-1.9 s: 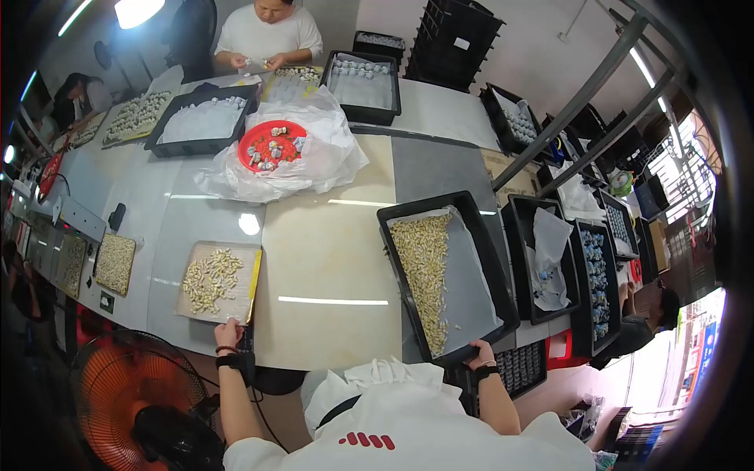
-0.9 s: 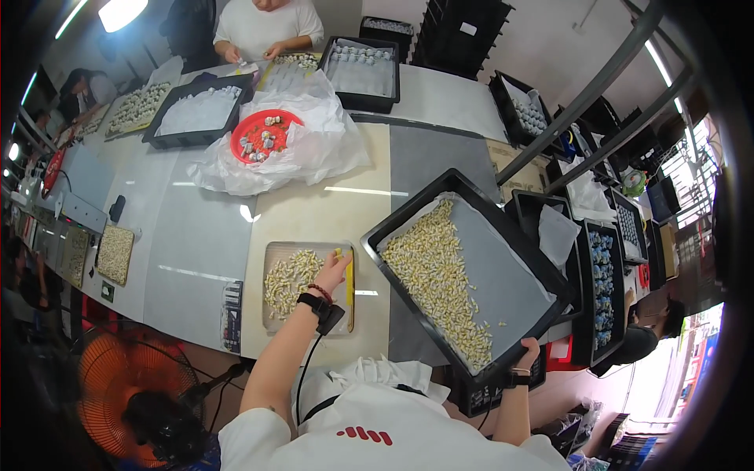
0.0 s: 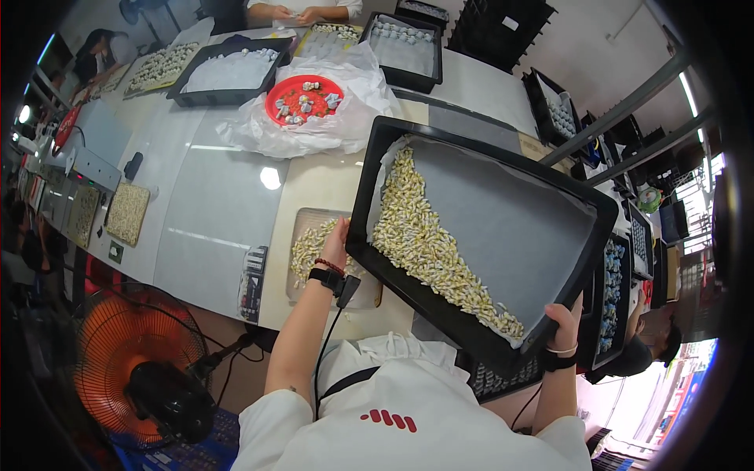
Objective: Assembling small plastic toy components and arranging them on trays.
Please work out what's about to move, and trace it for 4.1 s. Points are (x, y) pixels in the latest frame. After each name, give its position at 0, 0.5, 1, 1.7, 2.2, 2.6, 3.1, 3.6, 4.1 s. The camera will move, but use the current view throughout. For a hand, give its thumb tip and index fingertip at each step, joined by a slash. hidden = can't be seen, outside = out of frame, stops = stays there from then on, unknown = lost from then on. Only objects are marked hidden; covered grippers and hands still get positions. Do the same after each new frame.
black plastic bin with paper liner: (481, 238) (479, 236) (457, 224) (455, 232) (454, 231) (454, 239) (453, 238) stops
pile of small yellow and white plastic parts: (422, 245) (414, 246) (395, 239) (386, 235) (388, 234) (391, 242) (377, 240) (381, 244) (373, 241)
left hand: (341, 216)/(356, 219) (349, 218)/(364, 220) (344, 228)/(345, 225) (351, 322)/(351, 314) (352, 262)/(343, 248) (393, 250)/(393, 224) (346, 255)/(344, 244) (386, 241)/(382, 220) (344, 255)/(343, 246)
right hand: (552, 308)/(563, 267) (551, 295)/(571, 240) (529, 275)/(564, 211) (525, 282)/(562, 213) (519, 294)/(562, 218) (511, 314)/(560, 234) (509, 316)/(558, 236) stops

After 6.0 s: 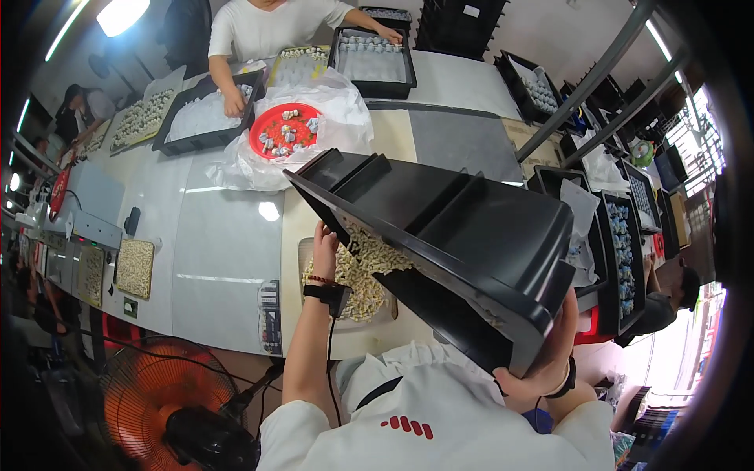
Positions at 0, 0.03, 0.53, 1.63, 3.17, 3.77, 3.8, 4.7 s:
black plastic bin with paper liner: (448, 247) (444, 251) (435, 250) (415, 271) (465, 205) (486, 220) (486, 225) (471, 242)
pile of small yellow and white plastic parts: (365, 261) (364, 264) (355, 267) (347, 279) stops
left hand: (331, 233)/(327, 217) (331, 236)/(326, 220) (324, 232)/(320, 216) (318, 239)/(327, 227) (310, 225)/(319, 209) (446, 274)/(442, 266) (446, 275)/(442, 268) (423, 263)/(428, 260)
right hand: (503, 375)/(564, 278) (501, 373)/(561, 277) (494, 385)/(554, 279) (521, 396)/(579, 290) (622, 313)/(615, 245) (576, 329)/(597, 272) (573, 328)/(592, 274) (495, 318)/(503, 312)

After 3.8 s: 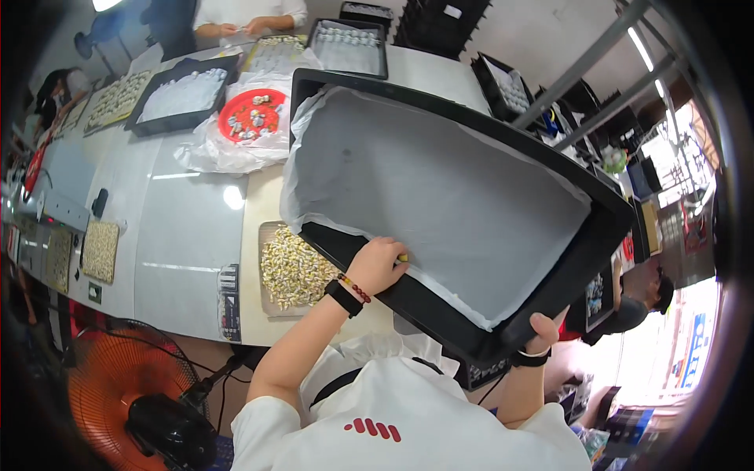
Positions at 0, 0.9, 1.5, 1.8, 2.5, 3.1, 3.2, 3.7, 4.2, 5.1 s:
black plastic bin with paper liner: (448, 212) (432, 236) (430, 226) stops
pile of small yellow and white plastic parts: (296, 268) (296, 268) (296, 268) (296, 268) (311, 263) (309, 259) (308, 259) (305, 265) (307, 263) (302, 256)
left hand: (406, 263)/(403, 256) (385, 254)/(390, 252) (364, 240)/(361, 231) (304, 278)/(298, 270) (312, 267)/(304, 239) (312, 291)/(300, 263) (311, 298)/(302, 270) (301, 256)/(301, 234) (304, 279)/(303, 254) (289, 219)/(285, 210)
right hand: (538, 316)/(557, 266) (458, 312)/(466, 307) (413, 297)/(406, 287) (405, 285)/(403, 284) (409, 274)/(407, 268) (360, 278)/(362, 276) (338, 293)/(342, 291) (314, 264)/(323, 237) (317, 227)/(320, 209) (333, 267)/(335, 265)

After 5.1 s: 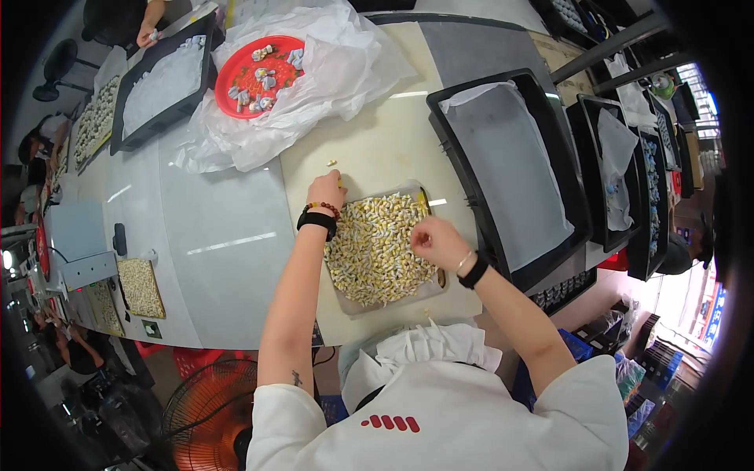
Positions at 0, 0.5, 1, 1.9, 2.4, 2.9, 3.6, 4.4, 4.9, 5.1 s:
left hand: (343, 189)/(335, 179) (358, 280)/(351, 277) (386, 292)/(385, 279) (376, 302)/(368, 281) (385, 257)/(379, 228) (362, 234)/(351, 205) unknown
right hand: (413, 246)/(415, 243) (409, 265)/(405, 253) (426, 288)/(419, 283) (398, 263)/(394, 233) (396, 233)/(405, 201) (392, 230)/(390, 201) (371, 233)/(366, 202) (360, 301)/(350, 294) (383, 299)/(376, 295) (394, 302)/(390, 297)

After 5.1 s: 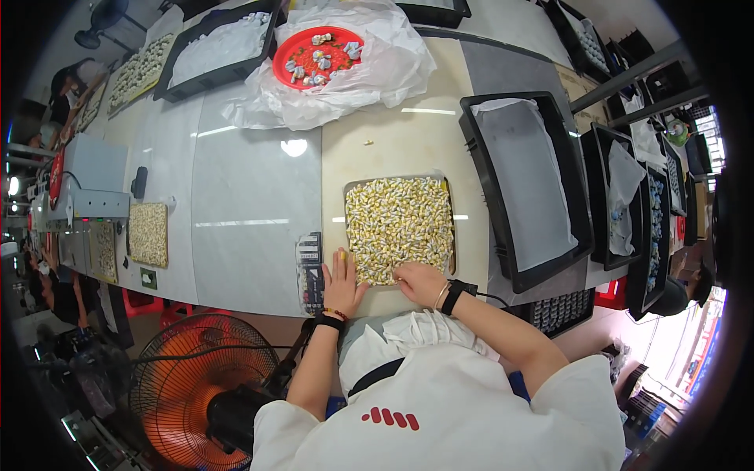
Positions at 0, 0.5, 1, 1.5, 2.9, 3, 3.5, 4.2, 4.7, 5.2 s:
left hand: (367, 283)/(348, 255) (356, 272)/(343, 249) (343, 257)/(341, 251) (398, 275)/(398, 263) (395, 236)/(391, 206) (388, 230)/(383, 199) (369, 214)/(361, 184) (383, 216)/(389, 189) (375, 190)/(372, 174) (375, 182)/(374, 176)
right hand: (403, 284)/(399, 279) (433, 304)/(431, 299) (431, 282)/(433, 274) (428, 296)/(425, 289) (414, 220)/(415, 194) (410, 216)/(409, 190) (416, 207)/(414, 184) (408, 211)/(405, 188) (368, 152)/(363, 148) (440, 211)/(441, 198)

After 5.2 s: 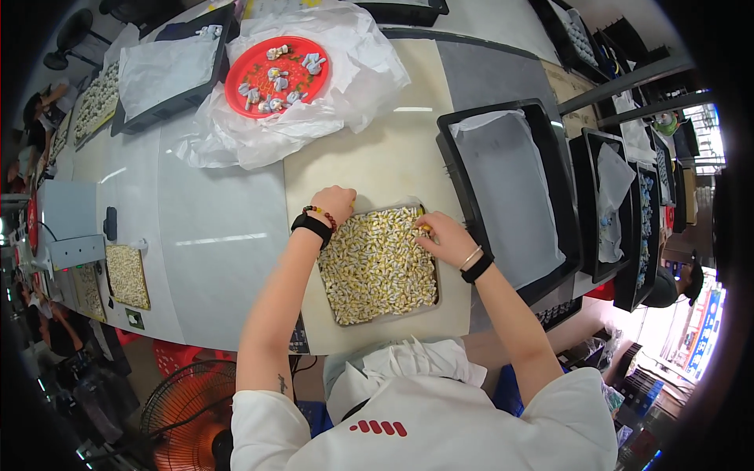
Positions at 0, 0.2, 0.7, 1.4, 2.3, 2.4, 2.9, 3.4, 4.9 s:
black plastic bin with paper liner: (510, 197) (510, 197) (510, 197) (510, 197) (511, 204) (504, 198) (524, 200) (455, 26) outside
left hand: (349, 208)/(347, 201) (344, 206)/(342, 198) (373, 274)/(375, 266) (377, 296)/(385, 285) (410, 296)/(414, 269) (411, 292)/(414, 266) (365, 311)/(340, 293) (339, 329)/(314, 321) (503, 316)/(494, 310)
right hand: (420, 241)/(420, 227) (423, 268)/(422, 255) (399, 290)/(389, 275) (406, 266)/(394, 253) (542, 266)/(533, 268) (532, 259)/(526, 259) (547, 277)/(549, 266) (493, 79)/(496, 83) (491, 224)/(486, 220)

